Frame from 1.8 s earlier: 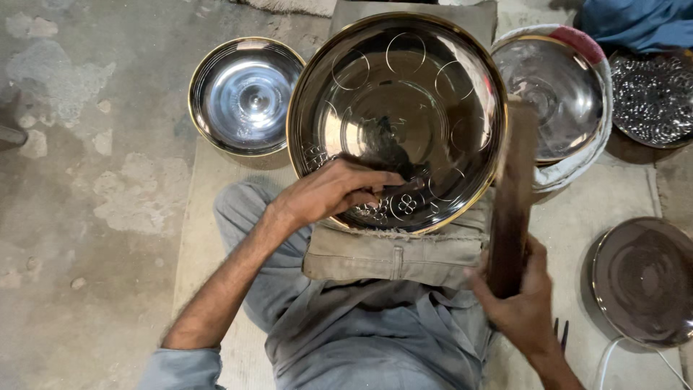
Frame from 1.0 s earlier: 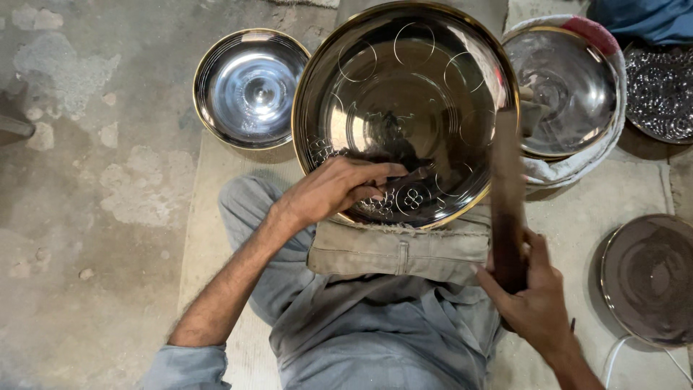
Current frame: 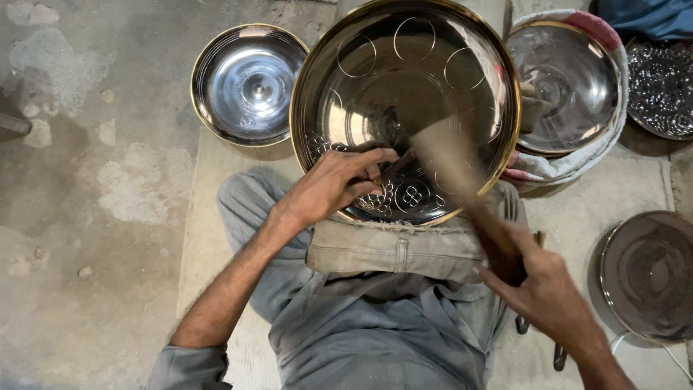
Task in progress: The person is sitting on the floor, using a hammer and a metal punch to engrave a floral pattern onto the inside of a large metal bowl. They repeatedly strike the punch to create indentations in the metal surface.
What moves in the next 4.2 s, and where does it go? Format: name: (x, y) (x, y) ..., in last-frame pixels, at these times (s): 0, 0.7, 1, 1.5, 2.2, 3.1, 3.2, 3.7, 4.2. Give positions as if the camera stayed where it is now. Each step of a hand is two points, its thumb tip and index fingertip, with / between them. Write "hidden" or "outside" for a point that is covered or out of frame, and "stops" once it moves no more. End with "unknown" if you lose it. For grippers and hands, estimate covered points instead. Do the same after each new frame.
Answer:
wooden mallet stick: (476, 208) (465, 243) (463, 254) (513, 225) (474, 232) (530, 195) (529, 194) (519, 187) (465, 110)
small dark metal punch: (395, 167) (410, 191) (406, 188) (406, 177) (400, 166) (381, 158) (383, 156) (376, 168) (373, 169)
left hand: (380, 192)/(397, 152) (380, 198)/(410, 177) (381, 192)/(412, 176) (383, 195)/(407, 161) (373, 186)/(407, 154) (385, 190)/(377, 148) (388, 185)/(381, 143) (383, 198)/(373, 159) (381, 194)/(368, 157)
right hand: (477, 269)/(500, 221) (459, 303)/(481, 272) (453, 311)/(473, 277) (476, 276)/(504, 245) (469, 291)/(491, 249) (515, 250)/(545, 204) (517, 248)/(547, 202) (515, 239)/(541, 196) (503, 166)/(495, 104)

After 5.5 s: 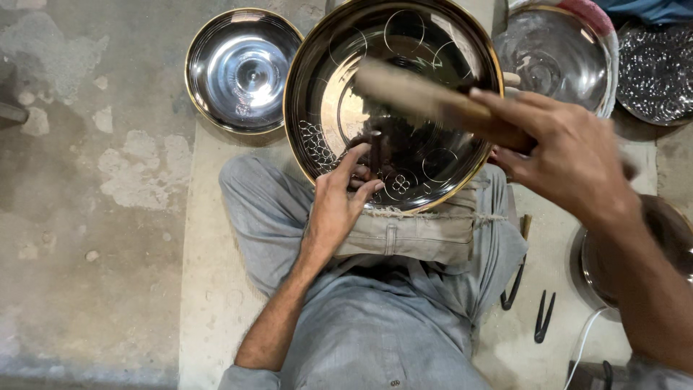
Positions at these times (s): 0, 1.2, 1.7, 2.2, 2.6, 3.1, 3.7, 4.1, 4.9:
wooden mallet stick: (460, 110) (491, 198) (462, 93) (463, 116) (588, 139) (513, 145) (506, 148) (507, 158) (503, 177)
small dark metal punch: (375, 154) (381, 157) (365, 151) (361, 145) (400, 128) (411, 138) (421, 139) (427, 140) (416, 135)
left hand: (381, 183)/(369, 145) (382, 179)/(383, 136) (373, 176)/(359, 137) (369, 162)/(357, 127) (398, 156)/(403, 112) (408, 160)/(427, 119) (408, 161)/(433, 122) (408, 163)/(437, 125) (404, 158)/(422, 121)
right hand: (495, 157)/(483, 98) (504, 244)/(512, 195) (493, 149)/(487, 98) (495, 149)/(489, 103) (468, 205)/(486, 179) (528, 194)/(552, 150) (527, 194)/(545, 142) (530, 204)/(543, 152) (512, 223)/(528, 173)

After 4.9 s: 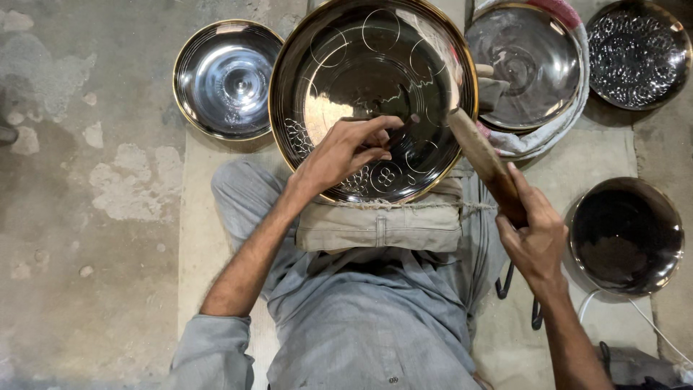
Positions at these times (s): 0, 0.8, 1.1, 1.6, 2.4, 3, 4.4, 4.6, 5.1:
wooden mallet stick: (489, 169) (478, 164) (477, 136) (468, 107) (506, 152) (472, 181) (467, 140) (466, 129) (457, 107)
small dark metal punch: (402, 132) (404, 145) (394, 136) (377, 125) (408, 138) (413, 162) (386, 136) (386, 133) (371, 129)
left hand: (392, 156)/(407, 119) (395, 164)/(420, 128) (391, 155)/(404, 118) (382, 147)/(376, 109) (397, 162)/(413, 124) (393, 168)/(425, 150) (383, 159)/(391, 123) (380, 156)/(382, 118) (379, 153)/(368, 116)
right hand: (502, 213)/(513, 163) (500, 195)/(515, 153) (506, 175)/(509, 125) (503, 136)/(487, 88) (506, 198)/(523, 149) (489, 207)/(506, 174) (504, 168)/(504, 124) (497, 165)/(494, 119) (495, 156)/(481, 108)

